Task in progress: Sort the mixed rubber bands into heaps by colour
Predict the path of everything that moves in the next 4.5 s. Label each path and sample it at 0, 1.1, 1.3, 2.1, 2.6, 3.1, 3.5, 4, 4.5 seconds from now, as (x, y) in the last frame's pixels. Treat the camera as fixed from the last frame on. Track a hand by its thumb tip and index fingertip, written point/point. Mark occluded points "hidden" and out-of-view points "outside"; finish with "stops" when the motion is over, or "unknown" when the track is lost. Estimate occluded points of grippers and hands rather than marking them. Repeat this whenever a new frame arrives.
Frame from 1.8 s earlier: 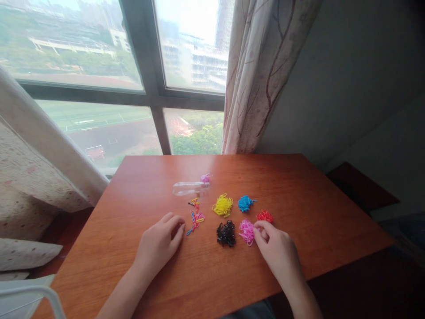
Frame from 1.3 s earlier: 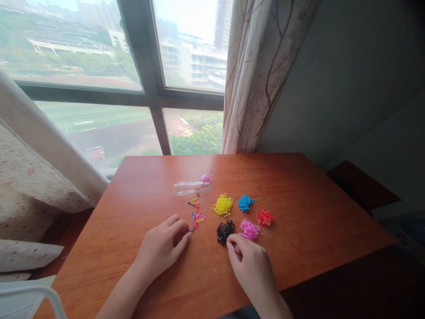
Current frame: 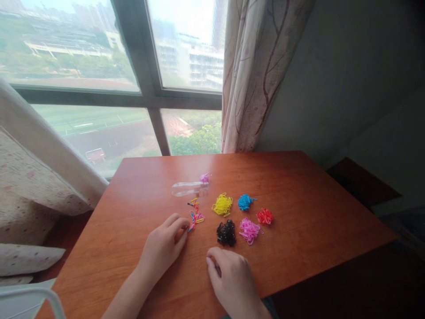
blue rubber band: (190, 228) (188, 226) (189, 223) (190, 212) (221, 203) (240, 197) hidden hidden hidden
left hand: (185, 229)/(188, 232) (183, 229)/(184, 230) (188, 224)/(189, 226) (187, 216)/(187, 220) (218, 204)/(219, 208) (238, 200)/(240, 198) (184, 212)/(190, 210) (178, 222)/(179, 225) (179, 222)/(180, 227)
right hand: (214, 259)/(209, 266) (213, 259)/(209, 266) (212, 261)/(207, 267) (209, 265)/(205, 271) (210, 264)/(204, 269) (209, 266)/(203, 269) (210, 265)/(205, 270) (211, 238)/(207, 243) (213, 219)/(212, 220)

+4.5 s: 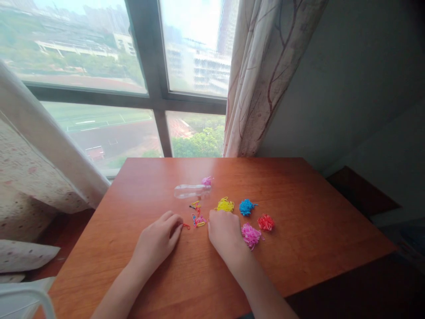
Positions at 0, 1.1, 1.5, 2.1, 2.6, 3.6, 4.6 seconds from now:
red rubber band: (186, 227) (186, 227) (186, 227) (186, 227) (186, 227) (224, 230) (267, 220)
pink rubber band: (209, 221) (259, 241) (251, 248) hidden hidden hidden hidden
left hand: (180, 224)/(181, 229) (182, 224)/(181, 229) (181, 225)/(181, 229) (182, 225)/(182, 228) (181, 226)/(182, 230) (189, 233)/(194, 233) (189, 231)/(192, 236)
right hand: (214, 222)/(213, 223) (265, 245)/(261, 248) (257, 251)/(255, 255) (242, 248)/(239, 252) (208, 254)/(203, 255) (229, 231)/(225, 234) (271, 224)/(268, 223)

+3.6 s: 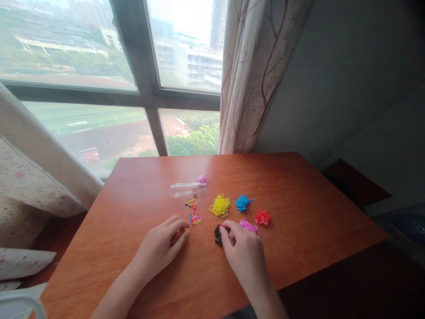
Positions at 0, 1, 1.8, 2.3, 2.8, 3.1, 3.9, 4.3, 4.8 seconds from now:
red rubber band: (220, 227) (262, 215) hidden hidden hidden hidden hidden hidden hidden
yellow rubber band: (197, 222) (197, 222) hidden hidden (190, 236) (191, 236) (192, 237) (192, 239) (224, 205)
bunch of mixed-colour rubber bands: (193, 214) (193, 214) (194, 210) (187, 233) (186, 229) stops
left hand: (184, 232)/(190, 232) (185, 230)/(189, 234) (201, 218)/(200, 208) (189, 233)/(195, 224) (176, 249)/(181, 245) (176, 244)/(179, 246) stops
right hand: (225, 228)/(221, 231) (267, 219)/(264, 218) (208, 261)/(200, 265) (205, 253)/(200, 260) (194, 246)/(192, 242) (192, 245)/(192, 241) (197, 245)/(194, 245) (200, 244)/(195, 246) (228, 208)/(227, 208)

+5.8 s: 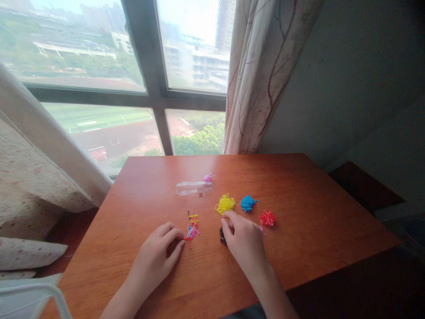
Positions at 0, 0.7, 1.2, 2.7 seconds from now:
pink rubber band: hidden (192, 239) (218, 229) (246, 228)
right hand: (226, 220)/(222, 221) (196, 247)/(193, 249) (223, 232)/(218, 237) (248, 231)/(242, 233)

